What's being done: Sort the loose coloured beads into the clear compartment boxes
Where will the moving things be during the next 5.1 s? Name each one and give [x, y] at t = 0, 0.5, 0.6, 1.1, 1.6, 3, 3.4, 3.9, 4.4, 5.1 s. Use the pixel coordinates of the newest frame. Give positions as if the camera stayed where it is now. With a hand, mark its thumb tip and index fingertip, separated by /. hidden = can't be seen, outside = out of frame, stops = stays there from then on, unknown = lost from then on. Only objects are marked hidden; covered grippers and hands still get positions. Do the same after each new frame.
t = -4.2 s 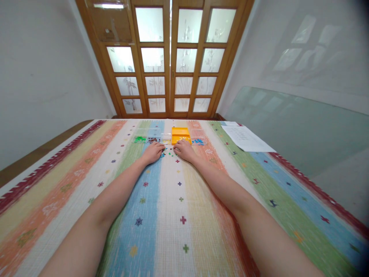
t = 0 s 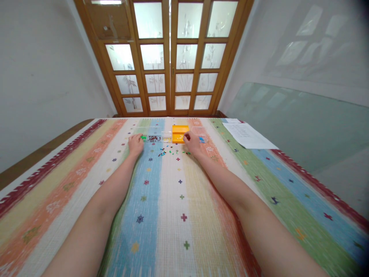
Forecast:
left hand: [140, 139]/[144, 136] [162, 146]/[166, 143] [167, 150]/[171, 146] [171, 152]/[175, 149] [167, 148]/[170, 149] [160, 137]/[167, 137] [169, 146]/[171, 148] [175, 171]/[176, 170] [176, 173]/[177, 172] [177, 168]/[176, 168]
right hand: [185, 138]/[184, 137] [186, 137]/[184, 134] [185, 138]/[183, 136] [184, 140]/[180, 139] [176, 146]/[173, 145] [183, 140]/[182, 140] [187, 138]/[185, 138] [187, 137]/[185, 134] stops

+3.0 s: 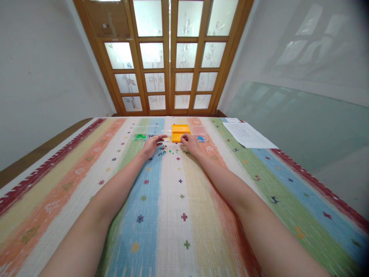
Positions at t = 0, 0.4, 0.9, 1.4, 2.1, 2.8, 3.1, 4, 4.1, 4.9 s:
small green bead: hidden hidden hidden [178, 166] [177, 162] [140, 137] hidden hidden hidden hidden
left hand: [159, 137]/[167, 136] [169, 145]/[171, 147] [175, 170]/[176, 169] [176, 172]/[177, 172] [177, 167]/[175, 168] [142, 135]/[141, 137] [141, 137]/[141, 134] [163, 149]/[164, 149] [163, 150]/[165, 150] [162, 147]/[163, 147]
right hand: [183, 139]/[181, 140] [187, 138]/[185, 137] [187, 137]/[185, 134] [188, 136]/[185, 134] [188, 136]/[186, 132] [184, 139]/[181, 137] [184, 139]/[181, 137] [183, 140]/[179, 140] [184, 140]/[179, 140] [170, 151]/[166, 150]

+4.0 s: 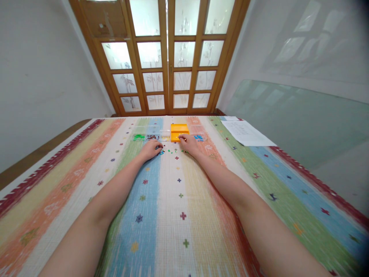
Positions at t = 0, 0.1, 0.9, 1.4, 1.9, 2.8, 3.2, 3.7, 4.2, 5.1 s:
small dark bead: [162, 148] [162, 148] [160, 144] [158, 141] [154, 139] [149, 137] hidden hidden hidden hidden
small white bead: hidden hidden hidden hidden [163, 152] [171, 145] [171, 143] [179, 136] hidden hidden
left hand: [162, 149]/[163, 149] [162, 149]/[163, 149] [161, 146]/[162, 147] [157, 144]/[159, 143] [155, 141]/[156, 141] [150, 138]/[150, 136] [150, 138]/[150, 133] [152, 139]/[154, 137] [153, 140]/[155, 138] [162, 149]/[162, 149]
right hand: [182, 139]/[178, 139] [182, 139]/[178, 139] [169, 151]/[165, 149] [165, 155]/[161, 151] [166, 155]/[164, 156] [173, 148]/[171, 148] [174, 146]/[172, 146] [181, 138]/[178, 135] [181, 139]/[177, 136] [166, 155]/[166, 155]

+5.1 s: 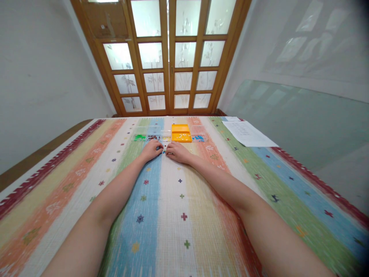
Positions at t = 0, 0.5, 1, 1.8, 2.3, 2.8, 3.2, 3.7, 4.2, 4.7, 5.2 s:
small dark bead: [162, 148] [159, 141] [153, 138] hidden hidden hidden hidden hidden hidden hidden hidden
small blue bead: [167, 152] [183, 138] [196, 133] hidden hidden hidden hidden hidden hidden hidden hidden
small green bead: hidden hidden hidden hidden hidden hidden [165, 149] [162, 146] [146, 137] [135, 136] hidden
left hand: [163, 149]/[163, 150] [159, 145]/[160, 145] [153, 138]/[154, 138] [164, 148]/[167, 148] [164, 150]/[167, 151] [165, 150]/[165, 151] [166, 152]/[166, 152] [163, 148]/[163, 149] [148, 137]/[148, 137] [135, 135]/[135, 135] [141, 138]/[142, 134]
right hand: [167, 155]/[167, 156] [184, 139]/[183, 139] [198, 134]/[196, 132] [186, 139]/[182, 137] [180, 143]/[177, 142] [180, 143]/[176, 143] [180, 143]/[176, 143] [171, 152]/[167, 150] [170, 154]/[167, 153] [170, 153]/[169, 154] [177, 144]/[175, 144]

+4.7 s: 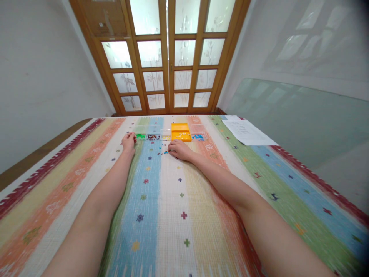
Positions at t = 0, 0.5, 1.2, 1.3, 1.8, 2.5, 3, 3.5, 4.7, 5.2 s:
left hand: [135, 134]/[134, 134] [141, 137]/[141, 133] [164, 147]/[168, 147] [164, 148]/[168, 147] [164, 148]/[169, 148] [152, 139]/[157, 136] [151, 139]/[155, 136] [152, 140]/[156, 136] [168, 151]/[170, 151] [171, 156]/[172, 157]
right hand: [170, 152]/[168, 153] [177, 143]/[175, 143] [186, 136]/[184, 131] [186, 136]/[183, 133] [183, 138]/[180, 136] [174, 148]/[174, 150] [173, 151]/[173, 151] [176, 147]/[174, 147] [175, 147]/[172, 147] [177, 144]/[174, 145]

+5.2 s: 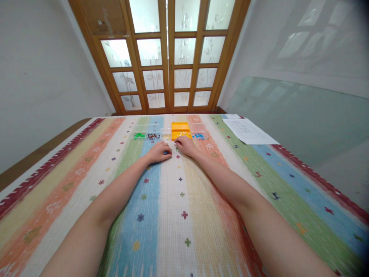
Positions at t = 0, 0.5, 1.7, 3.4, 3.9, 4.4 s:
small green bead: [171, 155] [168, 148] [140, 136] hidden hidden hidden
left hand: [171, 156]/[172, 156] [167, 151]/[169, 151] [140, 135]/[138, 130] [162, 145]/[165, 146] stops

